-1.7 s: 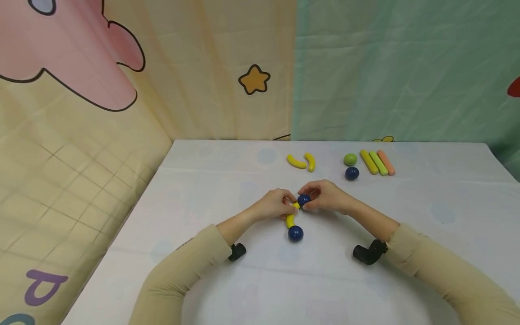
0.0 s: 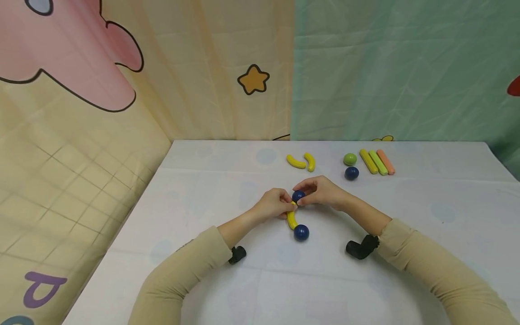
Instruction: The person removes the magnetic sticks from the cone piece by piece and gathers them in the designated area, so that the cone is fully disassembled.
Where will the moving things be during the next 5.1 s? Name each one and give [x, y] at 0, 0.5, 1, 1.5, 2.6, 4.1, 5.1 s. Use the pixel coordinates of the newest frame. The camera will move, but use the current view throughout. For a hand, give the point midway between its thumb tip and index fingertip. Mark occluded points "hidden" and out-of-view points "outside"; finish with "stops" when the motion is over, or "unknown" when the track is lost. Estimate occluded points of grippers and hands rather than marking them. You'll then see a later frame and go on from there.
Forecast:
dark blue magnetic ball: [298, 196] [298, 194] [297, 192] [308, 174] [337, 162] [337, 167] [338, 167]
left hand: [293, 208] [292, 205] [292, 204] [293, 206] [287, 204] [287, 204] [292, 225]
right hand: [295, 197] [295, 195] [294, 192] [305, 175] [334, 161] [337, 163] [299, 224]

